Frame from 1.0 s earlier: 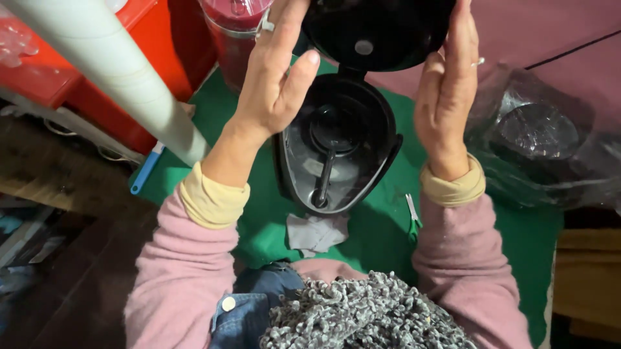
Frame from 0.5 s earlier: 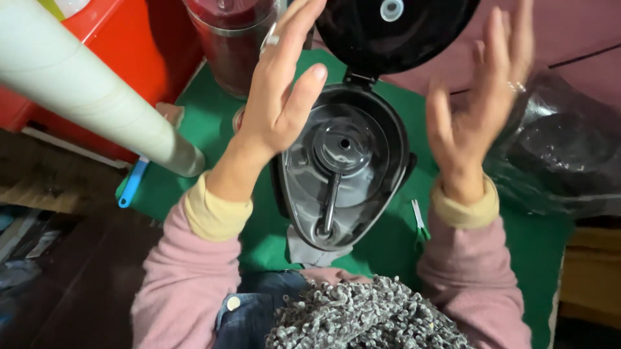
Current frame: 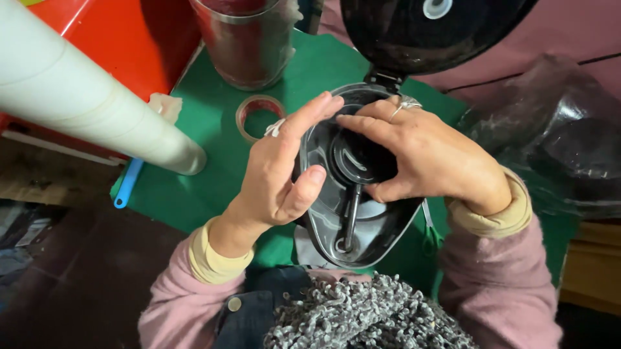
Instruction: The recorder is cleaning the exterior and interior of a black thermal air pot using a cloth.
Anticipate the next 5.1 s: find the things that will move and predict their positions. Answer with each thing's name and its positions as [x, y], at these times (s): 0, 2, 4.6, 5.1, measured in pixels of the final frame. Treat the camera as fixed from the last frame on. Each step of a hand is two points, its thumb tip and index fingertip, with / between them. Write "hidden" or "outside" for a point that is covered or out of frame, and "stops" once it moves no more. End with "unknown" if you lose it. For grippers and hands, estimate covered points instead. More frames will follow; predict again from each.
black thermal air pot with hinged lid: [361, 173] [308, 170] hidden hidden
left hand: [321, 167]/[318, 101] [273, 231]/[262, 233] [134, 329]/[138, 330] outside

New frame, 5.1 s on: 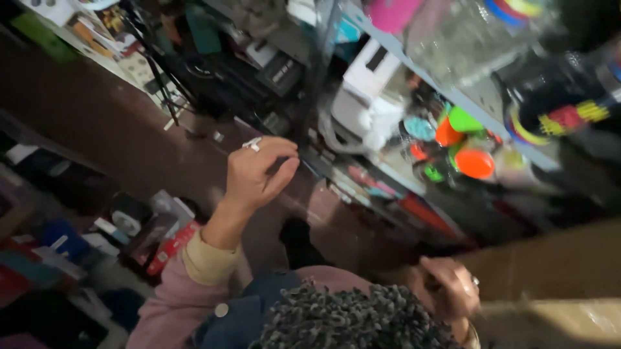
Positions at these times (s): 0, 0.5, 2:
left hand: [294, 158]/[291, 154] [289, 126]/[275, 90] [284, 204]/[250, 171]
right hand: [417, 264]/[431, 258] [315, 174]/[326, 136] [312, 242]/[330, 238]

